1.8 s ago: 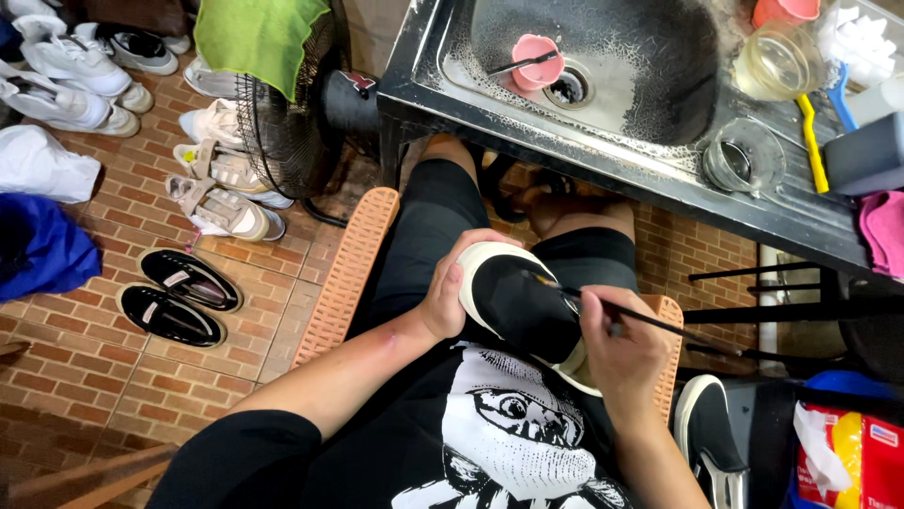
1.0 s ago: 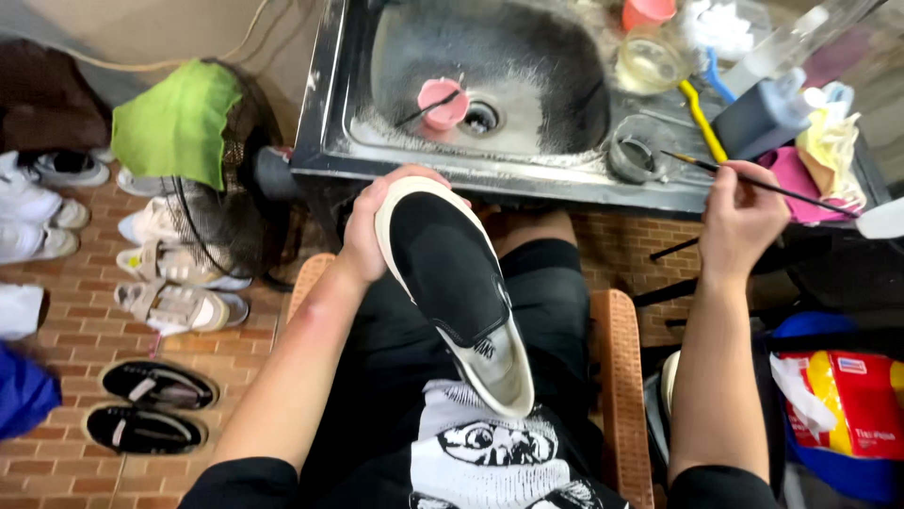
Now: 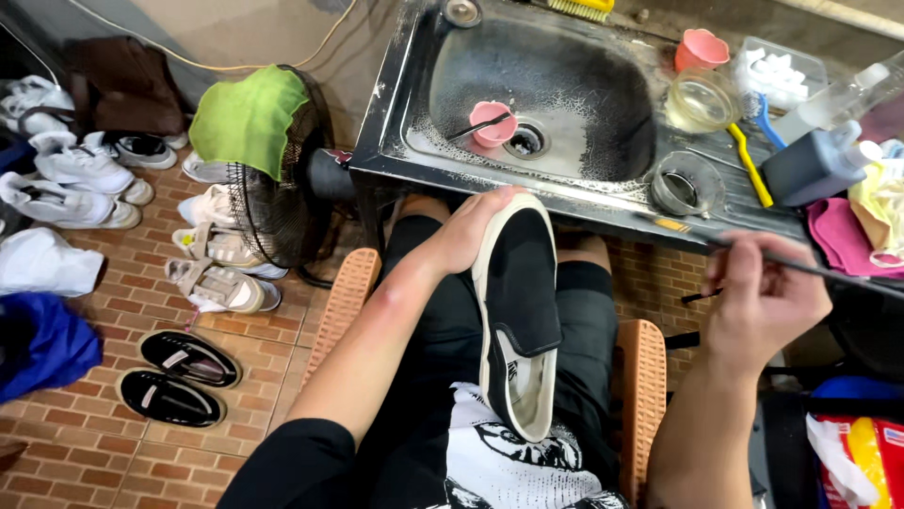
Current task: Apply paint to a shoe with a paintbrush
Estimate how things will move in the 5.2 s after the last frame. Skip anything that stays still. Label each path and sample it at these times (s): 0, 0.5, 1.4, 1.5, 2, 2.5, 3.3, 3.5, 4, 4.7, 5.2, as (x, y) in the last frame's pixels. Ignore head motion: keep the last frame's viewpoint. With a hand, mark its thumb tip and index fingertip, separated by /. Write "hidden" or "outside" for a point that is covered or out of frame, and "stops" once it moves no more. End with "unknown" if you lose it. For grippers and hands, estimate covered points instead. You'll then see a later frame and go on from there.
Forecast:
black slip-on shoe with white sole: (518, 308) (524, 331) (524, 317) (523, 318) (517, 318) stops
long black paintbrush with gold ferrule: (774, 257) (748, 361) (677, 346) (676, 345) (667, 349) (664, 352) (658, 347) (666, 346) (667, 334) (670, 340) (685, 311)
left hand: (506, 187)/(535, 196) (504, 207)/(537, 220) (513, 214)/(543, 232) (510, 213)/(540, 231) (504, 210)/(531, 231) stops
right hand: (747, 231)/(738, 243) (692, 341)/(689, 331) (615, 318)/(616, 312) (611, 315)/(613, 313) (594, 316)/(597, 311) (593, 317)/(594, 314) (588, 316)/(588, 313) (598, 304)/(601, 302) (604, 292)/(605, 293) (608, 290)/(607, 296) (622, 277)/(615, 287)

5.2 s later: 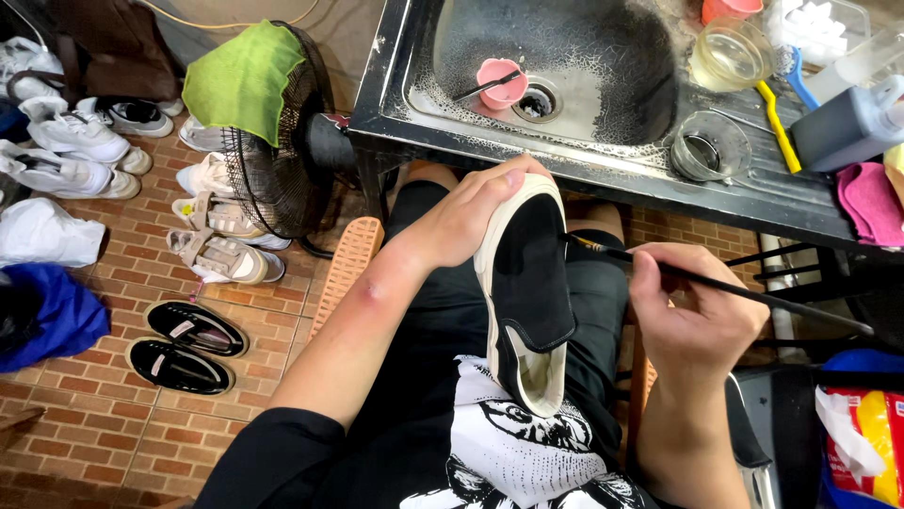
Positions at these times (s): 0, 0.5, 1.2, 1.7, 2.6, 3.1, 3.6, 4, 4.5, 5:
black slip-on shoe with white sole: (527, 291) (524, 293) (535, 292) (555, 314) (513, 322) stops
long black paintbrush with gold ferrule: (718, 284) (711, 294) (822, 155) (830, 157) (629, 339) (626, 321) (621, 336) (617, 340) (613, 329) (603, 344)
left hand: (520, 170)/(547, 198) (511, 177)/(551, 197) (513, 181)/(542, 198) (463, 270)/(500, 251) (431, 313)/(467, 276) stops
right hand: (648, 246)/(639, 258) (645, 253)/(638, 259) (800, 150)/(795, 150) (794, 153)/(793, 157) (570, 332)/(572, 331) (576, 313)/(578, 312) (562, 329)/(567, 328) (558, 334)/(561, 330) (562, 323)/(563, 320) (549, 336)/(551, 332)

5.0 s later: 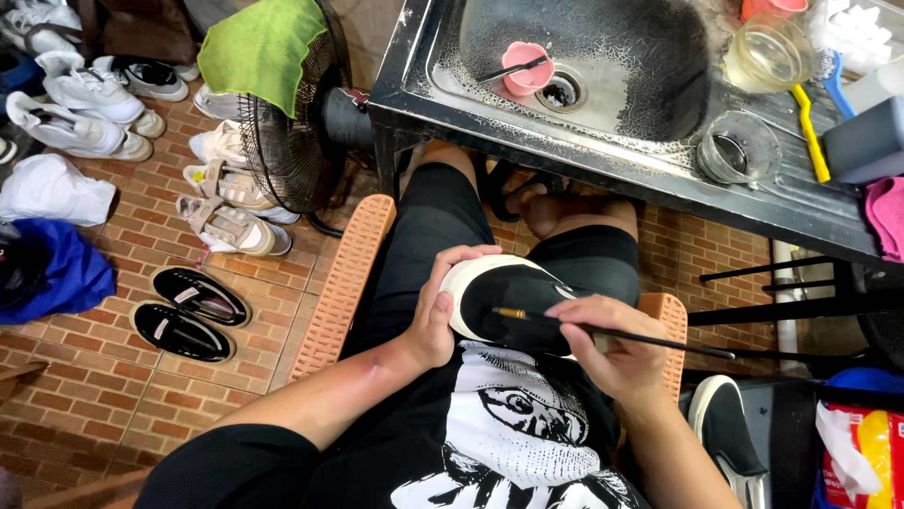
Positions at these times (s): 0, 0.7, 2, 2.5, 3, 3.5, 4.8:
black slip-on shoe with white sole: (521, 307) (520, 309) (532, 310) (560, 304) (547, 268) (553, 274) (553, 280)
long black paintbrush with gold ferrule: (610, 332) (636, 305) (772, 260) (822, 153) (857, 159) (848, 166) (724, 289)
left hand: (437, 293)/(479, 259) (438, 295)/(479, 259) (444, 304)/(483, 254) (481, 299)/(520, 224) (493, 213)/(517, 197) (556, 146)/(559, 167) (574, 166)/(561, 176)
right hand: (555, 320)/(557, 317) (583, 292)/(585, 297) (719, 233)/(714, 237) (796, 145)/(789, 149) (831, 146)/(810, 155) (825, 153)/(814, 159) (643, 254)/(651, 259)

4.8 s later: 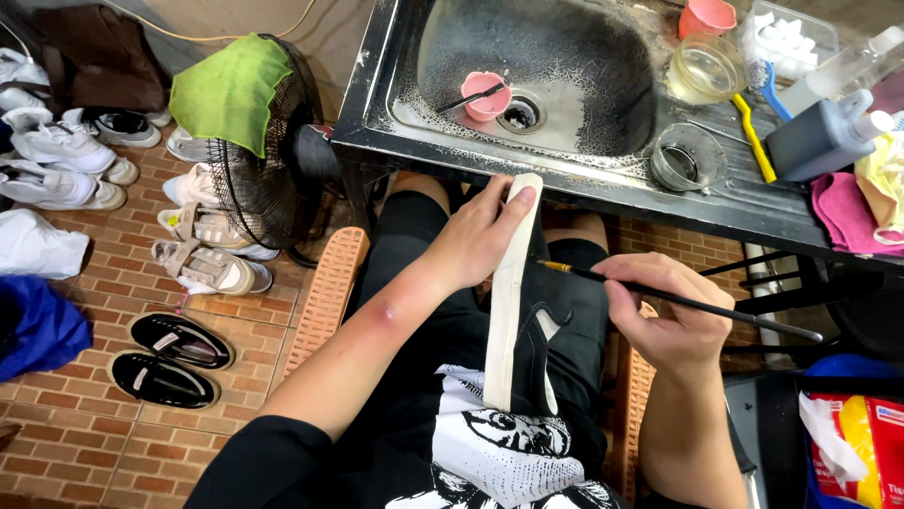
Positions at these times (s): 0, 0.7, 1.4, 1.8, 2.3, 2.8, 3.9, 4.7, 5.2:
long black paintbrush with gold ferrule: (675, 298) (672, 311) (658, 329) (657, 332) (649, 343) (648, 335) (650, 351) outside outside
right hand: (599, 271)/(607, 275) (593, 281)/(600, 283) (586, 299)/(585, 304) (585, 305)/(586, 308) (578, 318)/(577, 321) (580, 311)/(579, 314) (581, 320)/(579, 325) (635, 508)/(668, 492) outside

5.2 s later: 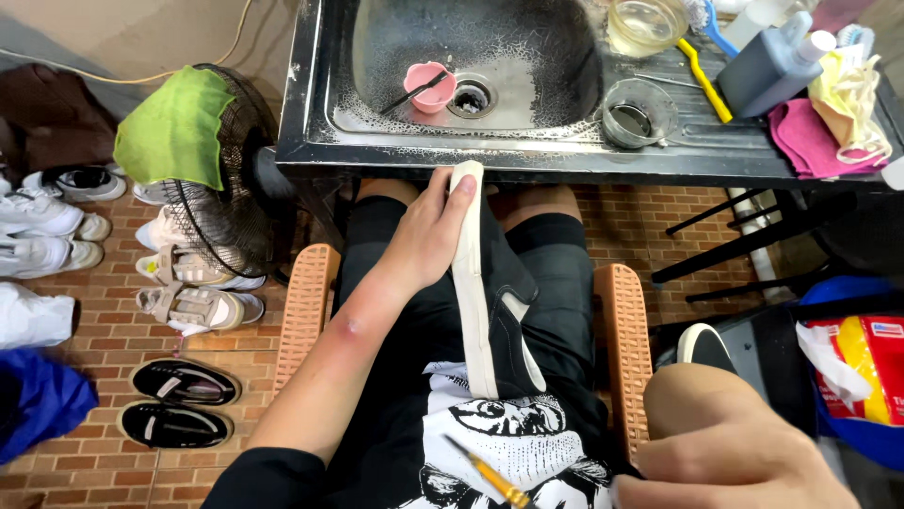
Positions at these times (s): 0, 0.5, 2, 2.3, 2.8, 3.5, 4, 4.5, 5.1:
black slip-on shoe with white sole: (492, 286) (496, 290) (491, 292) (469, 288) stops
long black paintbrush with gold ferrule: (537, 505) (831, 125) (740, 242) (674, 338) (660, 338) (651, 358) (646, 365) (637, 386) (632, 400)
left hand: (471, 177)/(472, 187) (476, 192)/(483, 182) (477, 308)/(467, 268) (470, 297)/(433, 258) stops
right hand: (643, 494)/(674, 473) (817, 149)/(810, 152) (704, 209)/(705, 216) (592, 322)/(598, 303) (569, 308)/(575, 300) (550, 328)/(555, 324) (553, 323)/(555, 318) (540, 346)/(544, 340) (536, 357)/(541, 354)

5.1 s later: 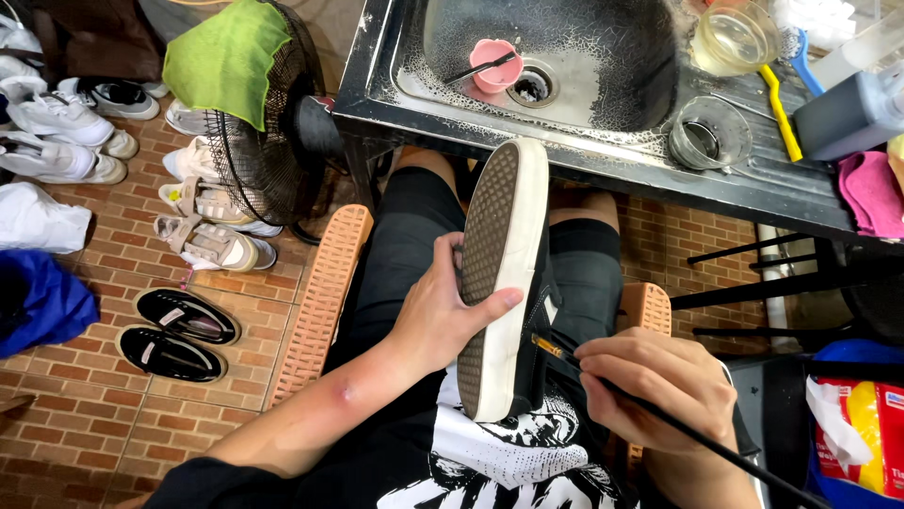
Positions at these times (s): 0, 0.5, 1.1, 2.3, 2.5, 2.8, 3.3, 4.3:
long black paintbrush with gold ferrule: (685, 428) (688, 418) (682, 428) (696, 419) (700, 398) (697, 407) (699, 412) (686, 418)
right hand: (585, 365)/(589, 363) (587, 358)/(591, 360) (582, 369)/(587, 369) (596, 352)/(600, 355) (598, 345)/(603, 345) (592, 350)/(598, 351) (597, 345)/(602, 346) (593, 354)/(596, 355)

